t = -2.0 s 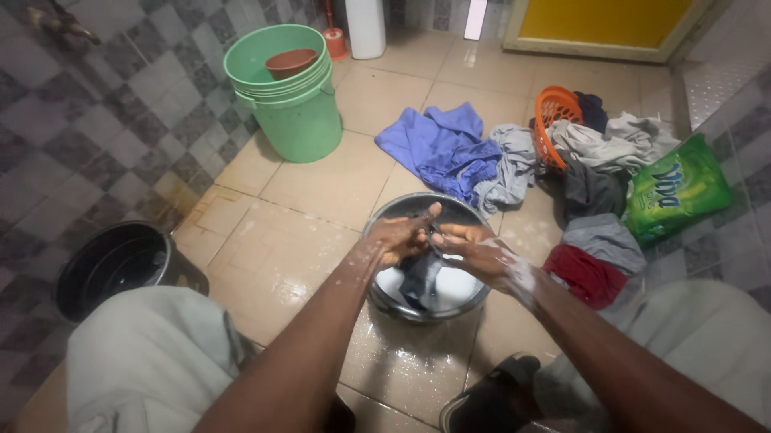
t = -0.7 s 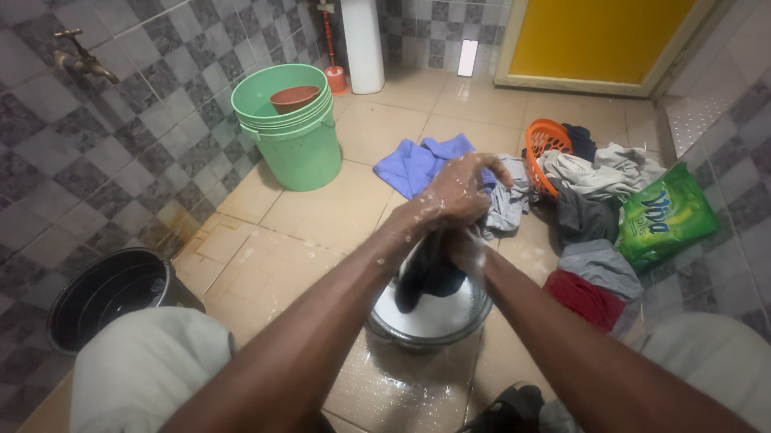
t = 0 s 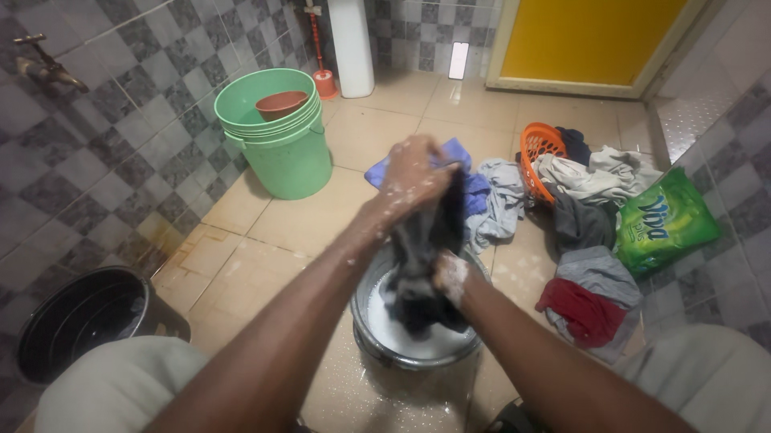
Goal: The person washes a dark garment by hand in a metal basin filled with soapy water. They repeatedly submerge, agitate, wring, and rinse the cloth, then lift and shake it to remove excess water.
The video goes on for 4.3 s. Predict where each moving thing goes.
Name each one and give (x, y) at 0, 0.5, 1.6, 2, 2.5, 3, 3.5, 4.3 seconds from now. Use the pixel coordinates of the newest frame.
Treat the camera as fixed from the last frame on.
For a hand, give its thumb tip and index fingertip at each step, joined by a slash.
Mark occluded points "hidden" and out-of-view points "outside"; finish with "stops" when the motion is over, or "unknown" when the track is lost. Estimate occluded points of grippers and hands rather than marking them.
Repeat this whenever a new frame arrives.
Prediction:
dark grey garment: (426, 257) (417, 252) (423, 263) (427, 277) (433, 265) (425, 260) (418, 280) (462, 246)
left hand: (451, 169)/(439, 165) (377, 215)/(373, 202) (392, 202)/(405, 215) (462, 201)/(467, 225) (430, 190)/(436, 213) (381, 174)/(388, 202) (448, 159)/(466, 182) (416, 272)/(420, 273)
right hand: (411, 239)/(406, 232) (454, 198)/(432, 182) (514, 283)/(494, 272) (425, 286)/(421, 265) (432, 253)/(421, 243) (504, 277)/(504, 262) (429, 227)/(448, 167) (490, 150)/(482, 148)

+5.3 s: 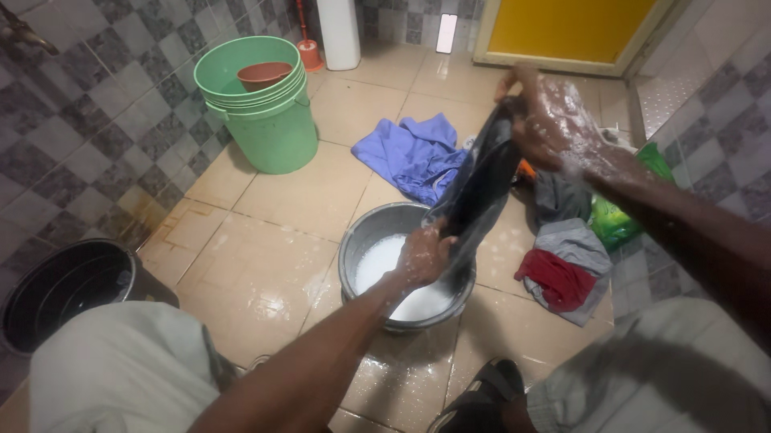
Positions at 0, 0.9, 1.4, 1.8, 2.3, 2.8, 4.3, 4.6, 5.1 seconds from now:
dark grey garment: (479, 190) (428, 208) (425, 206) (413, 228) (412, 258) hidden (398, 275) (412, 264) hidden
left hand: (449, 244)/(444, 224) (367, 181)/(349, 176) (343, 157)/(346, 167) (376, 177)/(362, 181) (404, 260)/(406, 262) (369, 260)/(370, 262) (395, 240)/(387, 245) (407, 264)/(397, 253) (407, 269)/(397, 269)
right hand: (521, 103)/(506, 91) (558, 166)/(557, 165) (518, 170)/(523, 160) (478, 237)/(471, 223) (396, 268)/(401, 276) (395, 292)/(401, 293) (408, 267)/(406, 258) (398, 241)/(395, 247) (371, 286)/(379, 282)

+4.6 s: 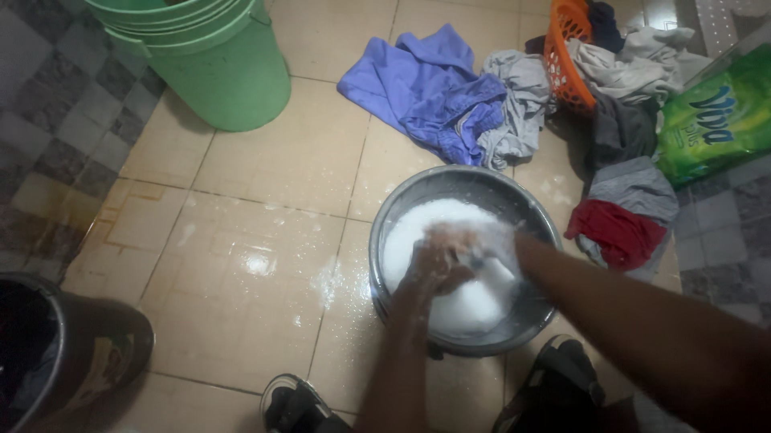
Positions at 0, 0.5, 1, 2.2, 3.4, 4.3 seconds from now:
dark grey garment: (470, 259) hidden hidden hidden (489, 268) (459, 258)
left hand: (469, 263)/(448, 246) (469, 270)/(450, 268) (471, 243)/(463, 249) (447, 220)/(440, 227) (488, 207)/(480, 220) (461, 225)/(462, 235)
right hand: (443, 227)/(435, 232) (409, 289)/(416, 279) (439, 286)/(451, 275) (435, 272)/(439, 278) (491, 245)/(479, 249) (461, 251)/(459, 243)

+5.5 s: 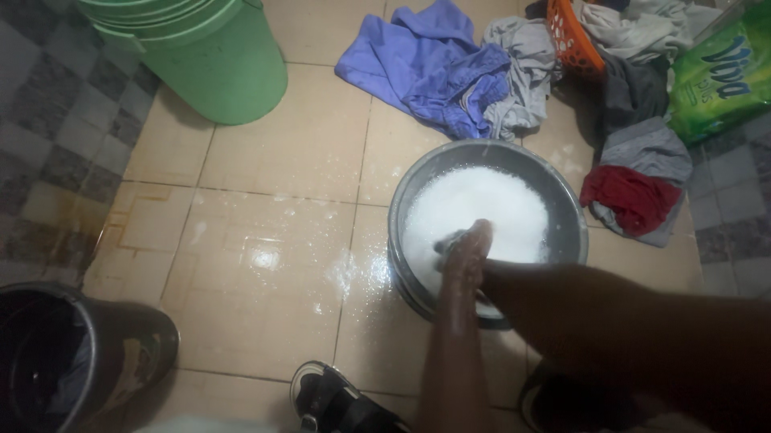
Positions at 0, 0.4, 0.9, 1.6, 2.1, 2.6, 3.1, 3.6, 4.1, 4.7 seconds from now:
dark grey garment: (451, 247) (462, 222) (468, 237) (476, 220) (488, 231) (486, 244) (485, 257) (491, 262) (479, 263) (495, 247)
left hand: (479, 221)/(468, 235) (464, 208)/(465, 222) (462, 197)/(465, 211) (472, 200)/(476, 214) (483, 207)/(471, 206) (473, 240)/(453, 236) (499, 232)/(488, 234) (490, 212)/(495, 224) (519, 193)/(518, 209) (477, 191)/(495, 218)
right hand: (456, 252)/(457, 249) (458, 253)/(458, 244) (455, 241)/(459, 211) (464, 223)/(477, 236) (482, 192)/(471, 191) (457, 255)/(450, 256) (487, 237)/(483, 236) (476, 215)/(472, 213) (490, 208)/(487, 209) (482, 199)/(480, 204)

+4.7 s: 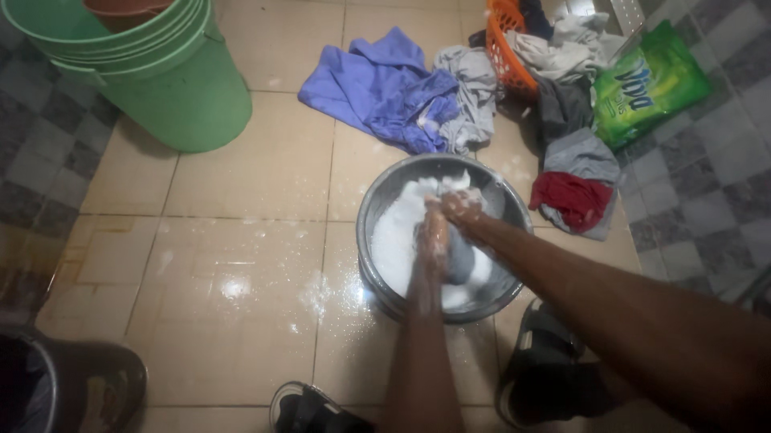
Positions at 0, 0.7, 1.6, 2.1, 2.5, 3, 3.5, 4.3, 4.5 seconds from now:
dark grey garment: (455, 250) hidden (439, 268) (454, 278) (424, 279) (466, 272) (435, 244) (443, 248) (442, 248)
left hand: (433, 198)/(452, 223) (409, 233)/(400, 241) (433, 250)/(441, 261) (428, 217)/(437, 226) (469, 219)/(467, 222) (438, 222)/(447, 230) (451, 220)/(468, 229) (436, 260)/(424, 244) (438, 259)/(424, 243)
right hand: (440, 206)/(439, 211) (405, 278)/(416, 273) (425, 255)/(436, 242) (426, 222)/(439, 209) (439, 216)/(443, 215) (428, 209)/(433, 203) (435, 237)/(444, 215) (430, 215)/(429, 231) (412, 254)/(418, 262)

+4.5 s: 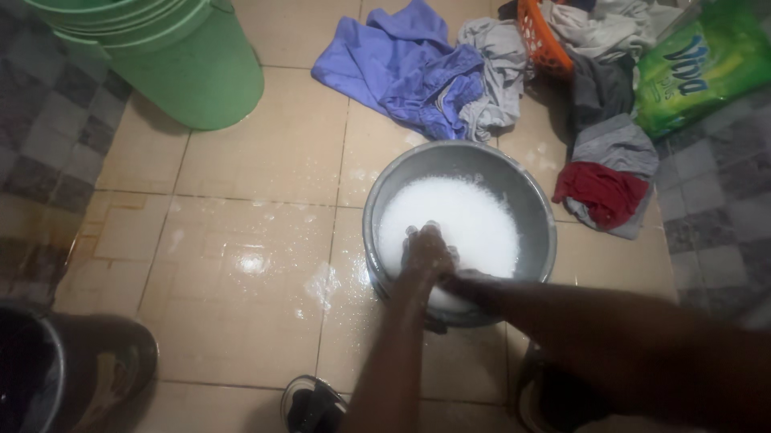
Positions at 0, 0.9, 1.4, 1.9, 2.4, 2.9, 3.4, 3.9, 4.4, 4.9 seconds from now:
dark grey garment: (455, 241) (446, 244) (474, 266) (443, 234) (471, 268) (443, 255) (421, 244) (473, 252) (473, 262) (469, 238)
left hand: (450, 252)/(436, 234) (470, 225)/(471, 229) (446, 197)/(453, 203) (472, 196)/(475, 203) (456, 197)/(441, 197) (453, 238)/(435, 234) (457, 240)/(439, 240) (458, 217)/(480, 233) (437, 192)/(462, 203) (456, 183)/(483, 200)
right hand: (423, 245)/(430, 253) (450, 238)/(456, 241) (449, 223)/(452, 213) (457, 216)/(459, 217) (467, 174)/(460, 189) (441, 238)/(449, 244) (455, 224)/(464, 233) (453, 217)/(460, 224) (458, 192)/(471, 201) (458, 224)/(455, 231)

